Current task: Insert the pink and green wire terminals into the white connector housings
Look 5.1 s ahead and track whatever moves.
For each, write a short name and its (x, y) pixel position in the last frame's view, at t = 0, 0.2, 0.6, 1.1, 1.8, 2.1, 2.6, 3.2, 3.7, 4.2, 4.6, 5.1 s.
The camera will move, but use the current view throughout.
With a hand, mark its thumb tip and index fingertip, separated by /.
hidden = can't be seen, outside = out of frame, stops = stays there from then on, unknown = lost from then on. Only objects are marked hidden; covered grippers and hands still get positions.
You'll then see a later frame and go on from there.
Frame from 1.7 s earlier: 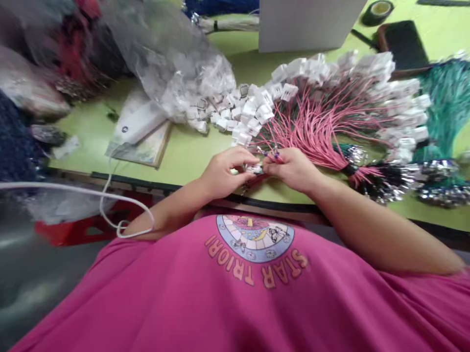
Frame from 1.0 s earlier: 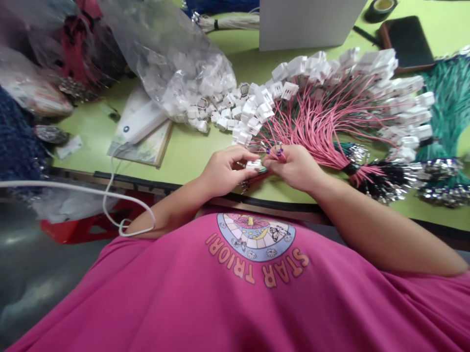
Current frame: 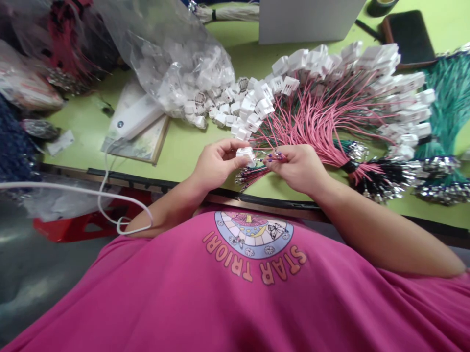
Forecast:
bunch of pink and green wires with metal terminals: (273, 160) (273, 160) (271, 160) (272, 157) (257, 175) (257, 173) (265, 165) (267, 167) (268, 164) (271, 163) (271, 161) (266, 173)
white connector housing: hidden hidden hidden hidden hidden hidden (221, 154) (240, 160) (248, 163) (253, 162) (244, 156) (242, 155)
left hand: (254, 162)/(248, 147) (255, 166)/(249, 151) (254, 168)/(252, 154) (256, 165)/(255, 154) (236, 114)/(227, 103) (226, 136)/(225, 116) (226, 160)/(226, 145) (247, 170)/(247, 153) (249, 174)/(252, 157) (260, 173)/(258, 157) (252, 165)/(246, 150) (251, 164)/(247, 149)
right hand: (265, 162)/(279, 172) (263, 163)/(278, 172) (262, 166)/(276, 172) (262, 159)/(269, 168) (258, 174)/(253, 172) (260, 171)/(250, 171) (261, 164)/(263, 166) (267, 168)/(265, 170) (264, 166)/(266, 172) (263, 164)/(268, 170) (264, 166)/(265, 165) (268, 169)/(264, 172)

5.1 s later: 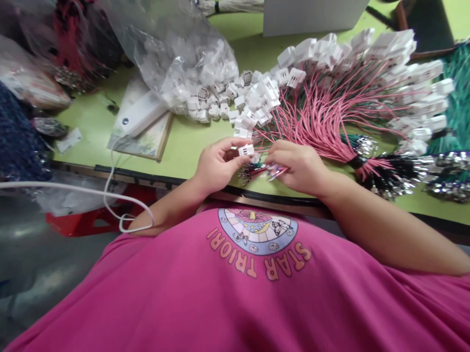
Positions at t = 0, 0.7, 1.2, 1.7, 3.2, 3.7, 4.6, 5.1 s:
bunch of pink and green wires with metal terminals: (270, 169) (281, 150) (278, 150) (278, 148) (272, 161) (269, 167) (267, 166) (265, 169)
white connector housing: (246, 151) (256, 154) (262, 158) (262, 154) (251, 154) hidden hidden hidden
white connector housing: hidden hidden hidden hidden (217, 146) (240, 174) (242, 168) (244, 171)
left hand: (255, 159)/(251, 144) (261, 163)/(262, 147) (261, 165)/(268, 155) (261, 161)/(265, 153) (230, 163)/(223, 151) (241, 185)/(249, 161) (249, 176)/(249, 160) (253, 179)/(251, 165)
right hand: (272, 165)/(268, 168) (271, 151)/(284, 159) (269, 154)/(282, 160) (270, 152)/(276, 161) (272, 161)/(267, 163) (266, 171)/(271, 179) (265, 170)/(271, 176) (269, 173)/(271, 179)

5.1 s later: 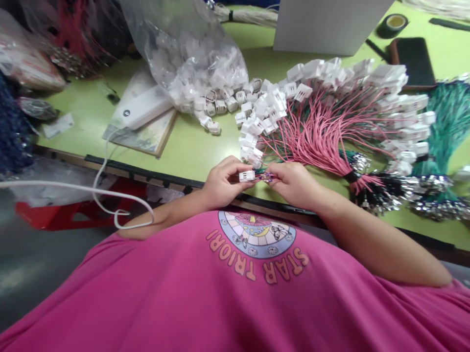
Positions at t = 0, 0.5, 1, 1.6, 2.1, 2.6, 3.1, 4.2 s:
bunch of pink and green wires with metal terminals: (267, 176) (266, 177) (270, 169) (268, 171) (282, 161) (280, 161) (280, 158) (268, 178)
white connector housing: (247, 176) (252, 178) (248, 178) (249, 187) (255, 164) (262, 166) (261, 158) hidden
left hand: (255, 184)/(254, 171) (259, 186)/(258, 172) (254, 187)/(254, 175) (254, 195)/(255, 184) (261, 172)/(264, 159) (270, 175)/(269, 162) (267, 167)/(268, 154) (260, 133)/(273, 127)
right hand: (270, 180)/(272, 186) (266, 181)/(270, 185) (264, 173)/(264, 181) (271, 170)/(269, 177) (277, 162)/(273, 167) (274, 164)/(283, 173) (280, 158)/(279, 165) (269, 179)/(274, 185)

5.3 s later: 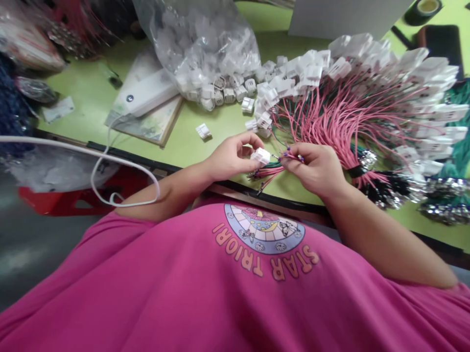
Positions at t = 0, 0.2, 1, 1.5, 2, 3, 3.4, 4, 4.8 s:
bunch of pink and green wires with metal terminals: (280, 164) (281, 163) (282, 164) (279, 162) (267, 163) (282, 157) (282, 157) (284, 156) (287, 154)
white connector housing: (261, 156) (261, 154) (262, 158) (265, 160) (254, 185) (260, 149) (262, 150) (265, 154) (272, 151)
left hand: (262, 168)/(258, 152) (269, 166)/(260, 150) (272, 171)/(271, 157) (273, 170)/(272, 158) (258, 193)/(262, 182) (268, 159)/(269, 145) (268, 161)/(269, 146) (270, 164)/(272, 151) (274, 161)/(275, 147)
right hand: (282, 161)/(282, 166) (283, 158)/(284, 165) (281, 167)/(285, 174) (276, 165)/(284, 171) (274, 159)/(272, 164) (283, 153)/(282, 158) (283, 156)/(290, 165) (282, 157)/(289, 165) (285, 152)/(289, 159)

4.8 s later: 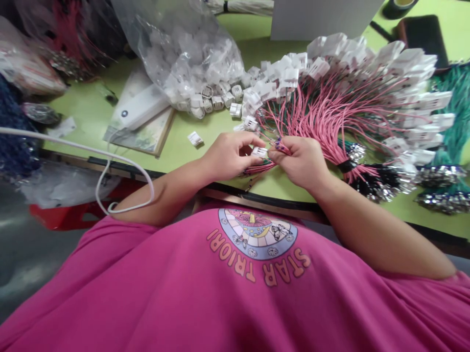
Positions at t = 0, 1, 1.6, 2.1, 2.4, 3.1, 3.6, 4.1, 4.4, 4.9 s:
bunch of pink and green wires with metal terminals: (275, 154) (258, 162) (265, 162) (265, 163) (265, 165) (266, 164) (265, 162) (265, 163) (268, 157) (261, 156)
white connector housing: (195, 139) (203, 143) (242, 150) (243, 151) (240, 149) (244, 152) (245, 152) (248, 153) (238, 165) (237, 164)
left hand: (262, 162)/(263, 149) (215, 155)/(209, 133) (249, 156)/(250, 147) (250, 144)/(252, 148) (251, 157)/(253, 145) (254, 165)/(253, 149) (255, 163)/(254, 147) (259, 165)/(258, 150) (247, 173)/(251, 161) (244, 173)/(247, 163)
right hand: (272, 153)/(277, 160) (259, 160)/(259, 165) (268, 159)/(269, 161) (267, 160)/(267, 164) (269, 159)/(269, 166) (265, 161)/(262, 165) (263, 160)/(265, 164) (261, 162)/(261, 166) (265, 147)/(261, 152) (263, 153)/(271, 162)

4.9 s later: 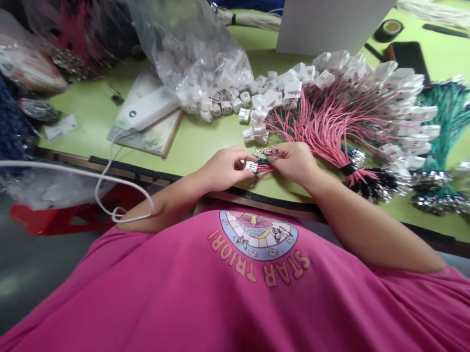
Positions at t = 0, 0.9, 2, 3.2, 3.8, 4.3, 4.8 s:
bunch of pink and green wires with metal terminals: (269, 159) (278, 154) (267, 170) (271, 167) (275, 164) (277, 160) (276, 160)
white connector housing: (251, 166) (262, 151) hidden hidden hidden hidden hidden
left hand: (254, 175)/(257, 166) (271, 160)/(268, 148) (243, 89)/(241, 82) (250, 117)/(245, 113) (265, 159)/(264, 146) (268, 161)/(266, 151) (269, 162)/(268, 152)
right hand: (271, 156)/(279, 165) (275, 150)/(287, 159) (276, 165)/(273, 172) (275, 154)/(276, 156) (276, 150)/(275, 152) (274, 152)/(274, 158) (275, 152)/(280, 160)

